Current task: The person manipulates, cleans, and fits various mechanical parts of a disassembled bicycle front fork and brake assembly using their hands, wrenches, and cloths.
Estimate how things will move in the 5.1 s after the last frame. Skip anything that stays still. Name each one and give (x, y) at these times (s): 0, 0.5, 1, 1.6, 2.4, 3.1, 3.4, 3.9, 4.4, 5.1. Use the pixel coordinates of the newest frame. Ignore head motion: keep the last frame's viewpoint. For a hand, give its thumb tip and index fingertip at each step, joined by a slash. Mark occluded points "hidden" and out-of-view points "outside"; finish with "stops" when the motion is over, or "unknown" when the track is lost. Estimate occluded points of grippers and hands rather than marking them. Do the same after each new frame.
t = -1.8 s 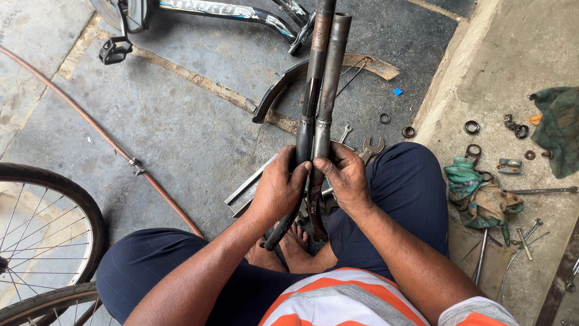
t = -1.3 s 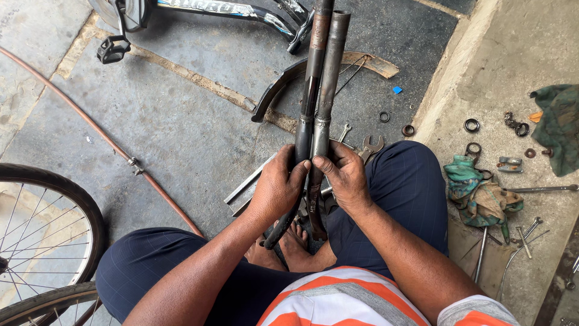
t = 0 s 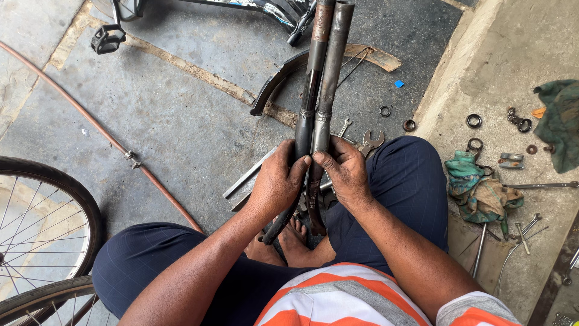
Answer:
black bicycle fork: (305, 122) (304, 123) (303, 125) (304, 124) (302, 125) (269, 119) (255, 108) (263, 107) (285, 109) (316, 94)
silver bicycle fork: (321, 125) (321, 125) (321, 127) (322, 124) (318, 126) (365, 115) (362, 118) (421, 82) outside (518, 44)
left hand: (307, 160)/(298, 148) (307, 160)/(297, 147) (306, 160)/(296, 148) (304, 160)/(295, 146) (303, 159)/(294, 149) (261, 146)/(255, 139) (248, 135)/(248, 130) (246, 133)/(247, 128) (268, 136)/(264, 133) (302, 127)/(295, 117)
right hand: (316, 156)/(315, 142) (317, 156)/(315, 142) (315, 156)/(312, 146) (312, 156)/(311, 146) (312, 156)/(311, 149) (366, 126)/(359, 122) (362, 128)/(357, 125) (407, 106)/(404, 101) outside (504, 61)/(506, 61)

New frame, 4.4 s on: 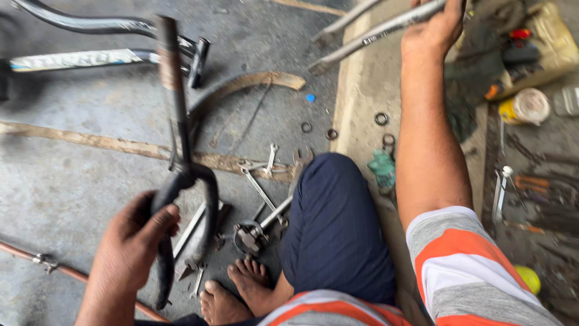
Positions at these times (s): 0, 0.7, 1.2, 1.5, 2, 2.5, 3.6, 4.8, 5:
black bicycle fork: (184, 174) (218, 141) (255, 51) outside outside outside (364, 4) stops
silver bicycle fork: (434, 7) (396, 41) (401, 42) (401, 42) (401, 42) (401, 42) (431, 61) outside (51, 122)
black bicycle frame with decals: (100, 47) (100, 47) (100, 47) (100, 47) (100, 47) (100, 47) (110, 50) outside outside
left hand: (175, 208)/(173, 200) (210, 186)/(204, 172) (209, 114)/(212, 99) outside outside (366, 15)/(360, 3) (151, 54)/(141, 66) (123, 88)/(109, 71) (67, 143)/(48, 130)
right hand: outside (390, 58)/(393, 56) (432, 105)/(439, 95) (435, 122)/(443, 107) (442, 126)/(452, 104) (443, 124)/(453, 104) (417, 79)/(415, 82) (151, 21)/(154, 21) (145, 66)/(146, 65)

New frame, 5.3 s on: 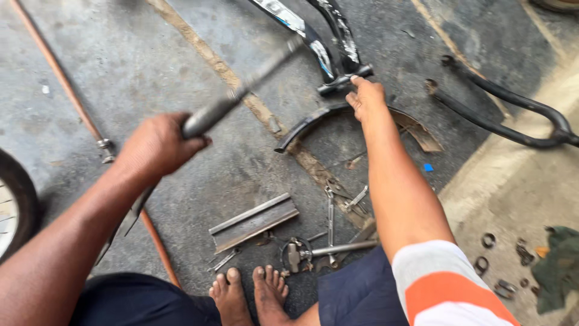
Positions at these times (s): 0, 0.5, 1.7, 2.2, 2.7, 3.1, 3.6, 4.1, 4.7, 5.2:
silver bicycle fork: (206, 119) (195, 133) (192, 127) (201, 118) (260, 107) (267, 106) (260, 108) stops
black bicycle frame with decals: (315, 38) (299, 56) (321, 70) (331, 70) (338, 76) (344, 73) (340, 81) stops
left hand: (215, 144)/(199, 131) (197, 152)/(186, 143) (179, 140)/(170, 133) (195, 134)/(186, 124) (252, 121)/(243, 111) (259, 120)/(251, 109) (253, 119)/(248, 109) (246, 120)/(242, 109) stops
right hand: (355, 78)/(358, 80) (343, 86)/(340, 92) (339, 100)/(327, 105) (331, 105)/(324, 106) (328, 105)/(320, 105) stops

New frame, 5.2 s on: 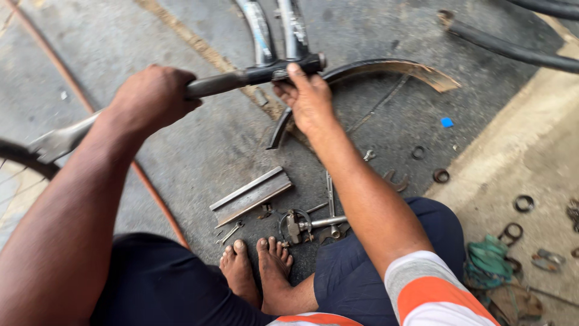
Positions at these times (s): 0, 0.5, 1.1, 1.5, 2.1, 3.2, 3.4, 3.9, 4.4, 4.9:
silver bicycle fork: (210, 86) (208, 80) (212, 81) (212, 84) (208, 87) (161, 134) (174, 127) (188, 119) (184, 112) (184, 102)
black bicycle frame with decals: (276, 34) (284, 28) (282, 31) (278, 35) (276, 37) (286, 53) (283, 51) (300, 50) (309, 39) (309, 39)
curved mudguard with wire stays: (351, 69) (351, 69) (351, 69) (351, 69) (351, 69) (351, 69) (351, 69) (351, 69) (351, 69) (370, 56)
left hand: (196, 102)/(193, 94) (198, 99)/(193, 88) (200, 98)/(195, 90) (198, 100)/(194, 91) (192, 105)/(188, 97) (157, 156)/(145, 149) (176, 156)/(165, 152) (190, 161)/(189, 151) (194, 129)/(194, 121) (288, 103)/(276, 76)
right hand: (292, 67)/(291, 66) (294, 61)/(293, 65) (294, 62)/(294, 65) (295, 65)/(291, 66) (294, 66)/(289, 69) (310, 88)/(308, 88) (306, 93)/(308, 91) (305, 89)/(309, 98) (287, 136)/(292, 126) (360, 57)/(365, 50)

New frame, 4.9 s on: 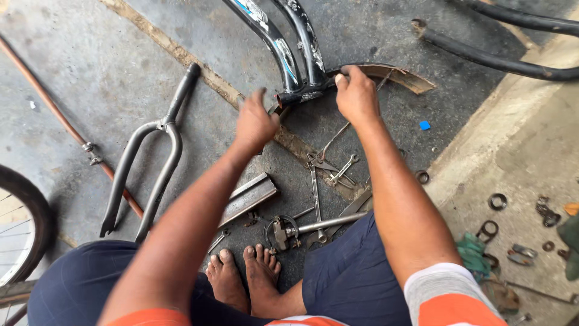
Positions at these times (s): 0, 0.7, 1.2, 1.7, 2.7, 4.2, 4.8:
black bicycle frame with decals: (291, 50) (283, 47) (266, 48) (263, 59) (263, 70) (278, 75) (278, 71)
left hand: (273, 115)/(261, 89) (298, 161)/(292, 130) (297, 147)/(292, 141) (219, 121)/(219, 97) (239, 121)/(236, 94) (251, 112)/(253, 114) (248, 105)/(249, 106)
right hand: (339, 72)/(343, 65) (328, 71)/(318, 74) (319, 69)/(306, 68) (319, 77)/(305, 72) (320, 87)/(306, 81) (321, 98)/(310, 92) (327, 91)/(317, 80)

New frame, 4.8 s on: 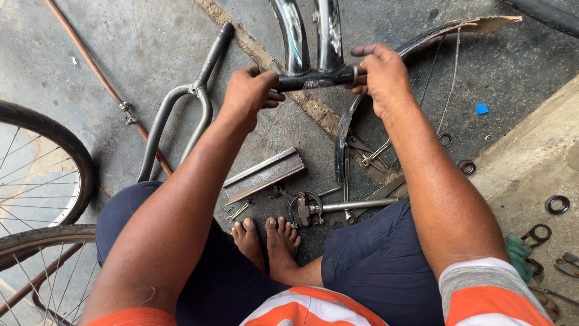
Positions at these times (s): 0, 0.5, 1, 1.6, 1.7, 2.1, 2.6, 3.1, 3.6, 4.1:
silver bicycle fork: (198, 89) (198, 89) (198, 89) (198, 89) (198, 89) (198, 89) (198, 89) (193, 85) (183, 83) (196, 84)
black bicycle frame with decals: (311, 41) (291, 15) outside (313, 46) (315, 53) (313, 68) (339, 53) (341, 50) (321, 53) (288, 38)
left hand: (274, 79)/(275, 79) (253, 70)/(255, 77) (259, 76)/(264, 74) (268, 75)/(269, 73) (267, 75)/(271, 72) (255, 93)/(264, 80) (233, 108)/(241, 96) (196, 146)/(198, 133) (214, 134)/(219, 123) (259, 44)/(254, 47)
right hand: (366, 66)/(356, 53) (351, 63)/(342, 48) (352, 63)/(346, 51) (370, 60)/(362, 50) (370, 60)/(362, 49) (370, 54)/(366, 45) (392, 52)/(383, 39) (392, 50)/(385, 39) (375, 58)/(365, 48) (349, 59)/(338, 49)

